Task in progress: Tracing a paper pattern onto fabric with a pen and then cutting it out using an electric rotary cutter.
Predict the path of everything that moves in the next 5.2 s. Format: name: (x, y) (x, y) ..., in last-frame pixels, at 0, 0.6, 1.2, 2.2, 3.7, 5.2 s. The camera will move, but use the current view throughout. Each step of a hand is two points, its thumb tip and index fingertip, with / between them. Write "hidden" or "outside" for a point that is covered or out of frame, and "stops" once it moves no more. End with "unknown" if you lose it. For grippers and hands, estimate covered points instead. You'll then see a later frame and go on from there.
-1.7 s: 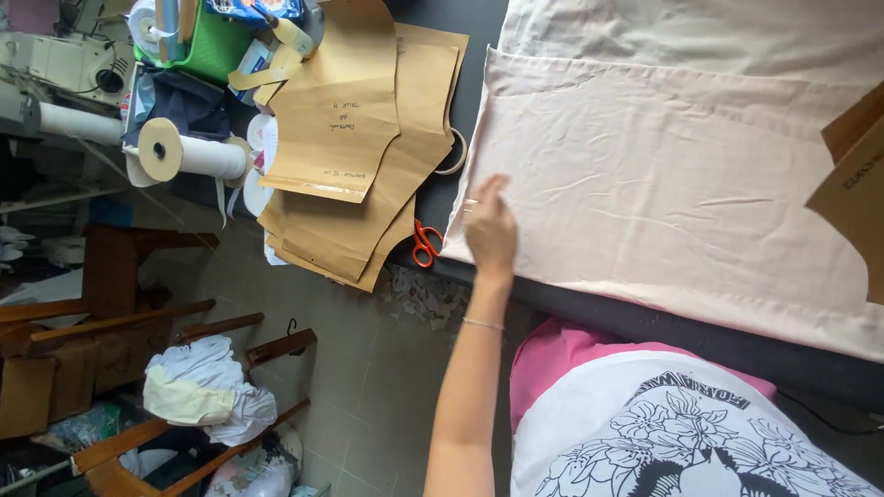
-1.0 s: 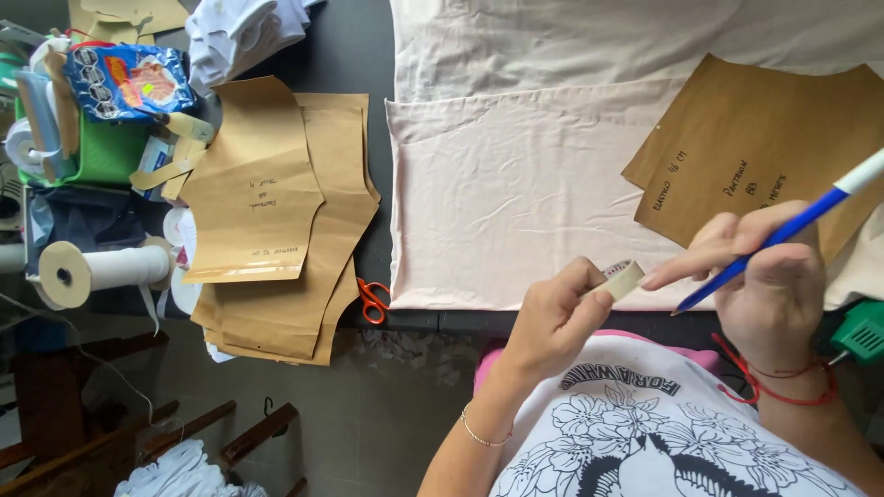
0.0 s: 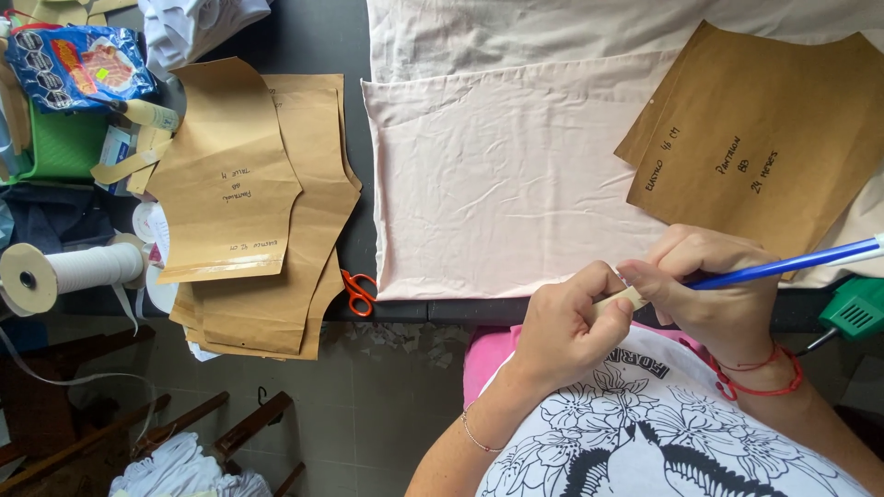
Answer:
roll of masking tape: (624, 297) (629, 295) (544, 257) (326, 250) (337, 228) (337, 228)
blue and white pen: (787, 265) (786, 265) (645, 319) (483, 264) (344, 154) (344, 154)
brown paper pattern pieces: (746, 145) (746, 145) (746, 145) (746, 145) (757, 149) outside
left hand: (621, 304)/(604, 315) (625, 308)/(615, 318) (567, 269)/(563, 281) (328, 253)/(331, 249) (569, 242)/(588, 219) outside
right hand: (624, 267)/(657, 297) (630, 258)/(658, 302) (581, 261)/(573, 248) (440, 236)/(440, 243) (822, 207)/(875, 202) outside

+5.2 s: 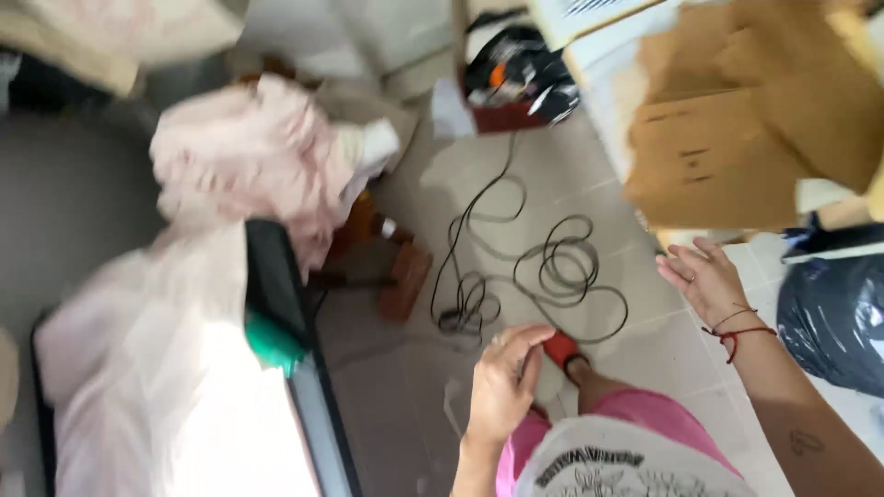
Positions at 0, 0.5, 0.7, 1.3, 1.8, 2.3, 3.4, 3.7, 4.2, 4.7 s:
green electric rotary cutter: (274, 342) (274, 342) (273, 339) (314, 333) (294, 337) (298, 338) (281, 307) (306, 330) (297, 367) (279, 401)
large pale pink fabric: (166, 380) (166, 380) (166, 380) (166, 380) outside outside outside outside hidden hidden
left hand: (531, 348)/(548, 332) (372, 464)/(375, 442) outside outside (254, 415)/(247, 402) (206, 307)/(235, 300) (214, 330)/(204, 317) (201, 376)/(178, 385) unknown
right hand: (683, 245)/(687, 234) (402, 344)/(397, 332) (295, 359)/(291, 328) (326, 352)/(332, 335) (306, 360)/(306, 314) (298, 357)/(313, 318) (295, 336)/(292, 297) (329, 360)/(309, 313) (320, 396)/(305, 352) (299, 427)/(293, 395)

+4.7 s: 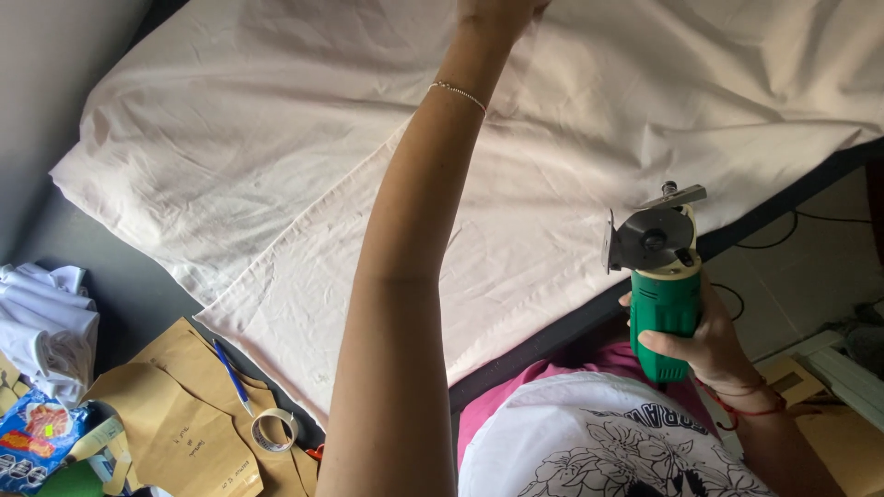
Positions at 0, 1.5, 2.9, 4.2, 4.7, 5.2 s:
green electric rotary cutter: (663, 287) (735, 353) (637, 279) (615, 42) (595, 27) (490, 107)
right hand: (644, 338)/(647, 273) (716, 386)/(747, 335) (601, 301)/(639, 252) (646, 81)/(599, 20) (632, 56)/(577, 13) (523, 136)/(487, 90)

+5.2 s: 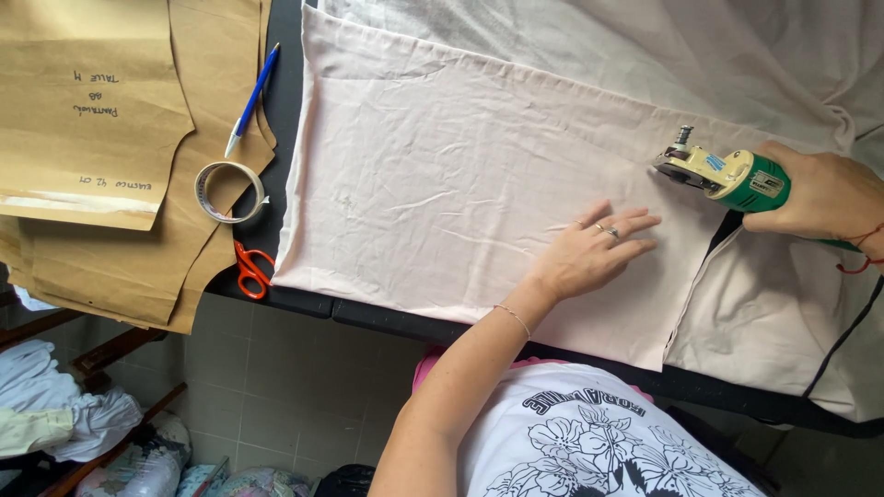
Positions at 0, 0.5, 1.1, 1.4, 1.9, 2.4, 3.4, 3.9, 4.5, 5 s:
green electric rotary cutter: (746, 181) (667, 144) (561, 84) (523, 53) (569, 5) (532, 16) (365, 36) (432, 81) (771, 363) (786, 364)
left hand: (626, 248)/(650, 243) (440, 179)/(453, 161) (440, 181)/(438, 151) (437, 180)/(428, 148) (440, 184)/(434, 152) (441, 183)/(437, 152) (427, 176)/(420, 147) (439, 180)/(424, 145) (579, 331)/(590, 326) (646, 382)/(676, 366)
right hand: (747, 225)/(751, 169) (670, 188)/(675, 134) (562, 128)/(572, 84) (521, 96)/(538, 63) (590, 42)/outside (554, 46)/(532, 8) (387, 78)/(392, 32) (423, 139)/(426, 62) (755, 400)/(765, 338) (785, 408)/(784, 346)

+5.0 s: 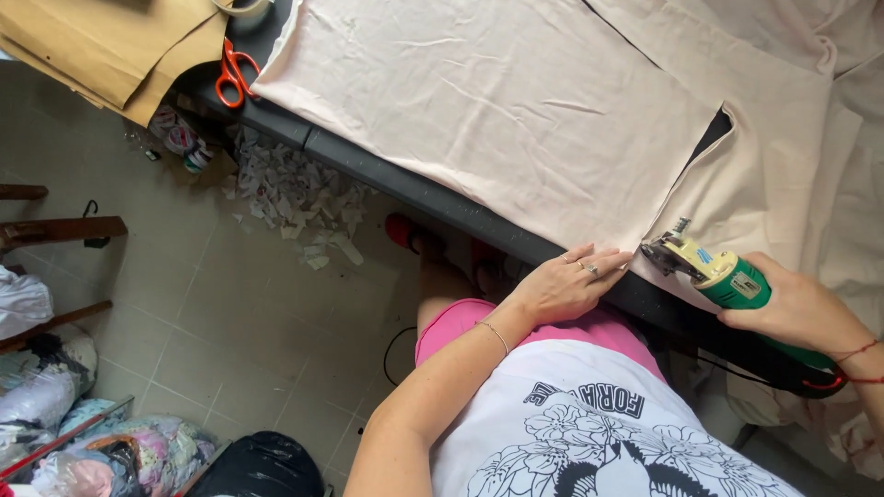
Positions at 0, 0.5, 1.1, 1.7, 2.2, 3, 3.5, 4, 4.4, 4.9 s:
green electric rotary cutter: (729, 279) (716, 262) (671, 234) (593, 193) (529, 167) (421, 140) (429, 183) (403, 158) (385, 122) (347, 92)
left hand: (595, 285)/(627, 266) (593, 282)/(626, 265) (595, 281)/(624, 269) (595, 284)/(627, 269) (460, 220)/(477, 207) (397, 220)/(413, 216) (313, 141)/(323, 125) (315, 139)/(322, 125) (307, 137)/(314, 124) (243, 92)/(228, 55)
right hand: (722, 318)/(730, 266) (715, 298)/(715, 245) (676, 270)/(674, 225) (601, 227)/(602, 190) (538, 201)/(544, 165) (433, 174)/(438, 133) (414, 215)/(442, 180) (383, 185)/(415, 149) (371, 153)/(399, 124) (336, 123)/(364, 96)

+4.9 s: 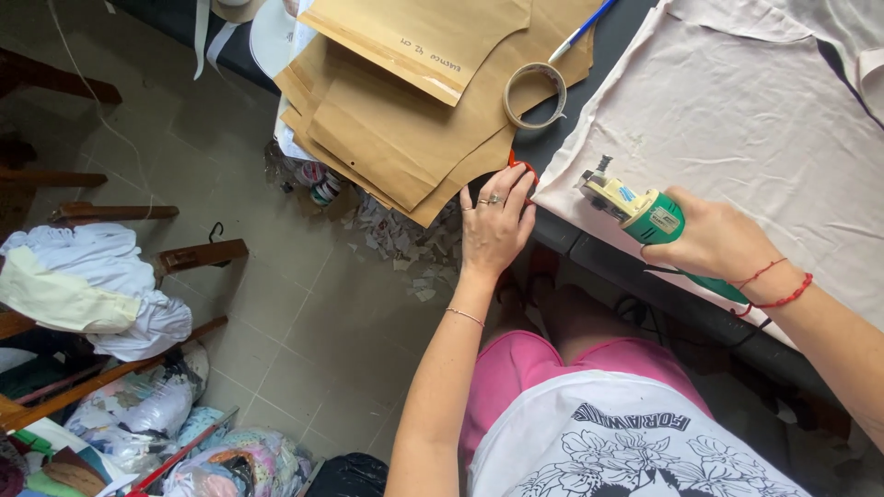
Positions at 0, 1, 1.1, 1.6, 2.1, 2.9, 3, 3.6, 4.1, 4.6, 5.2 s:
green electric rotary cutter: (653, 220) (584, 251) (580, 248) (587, 206) (615, 141) (657, 54) (648, 82) (664, 255) outside outside outside
large pale pink fabric: (808, 145) (808, 145) (808, 145) (808, 145) (808, 145) (808, 145) (808, 145) (808, 145) (808, 145) outside outside
narrow pale pink fabric scrap: hidden (557, 169) (556, 169) (553, 170) (554, 167) (545, 157) (517, 190) hidden hidden hidden hidden
orange-handled scissors: (522, 171) hidden hidden hidden hidden (497, 184) stops
left hand: (528, 204)/(532, 175) (537, 179)/(531, 176) (537, 181)/(530, 178) (536, 191)/(522, 186) (534, 193)/(521, 187) (510, 215)/(494, 214) (464, 240)/(458, 244) (418, 250)/(409, 236) outside/(876, 214) outside outside
right hand: (647, 252)/(665, 221) (555, 249)/(599, 260) (552, 239)/(595, 257) (562, 181)/(604, 218) (594, 116)/(634, 160) (628, 34)/(670, 76) (617, 64)/(645, 90) (656, 249)/(665, 244) outside outside outside

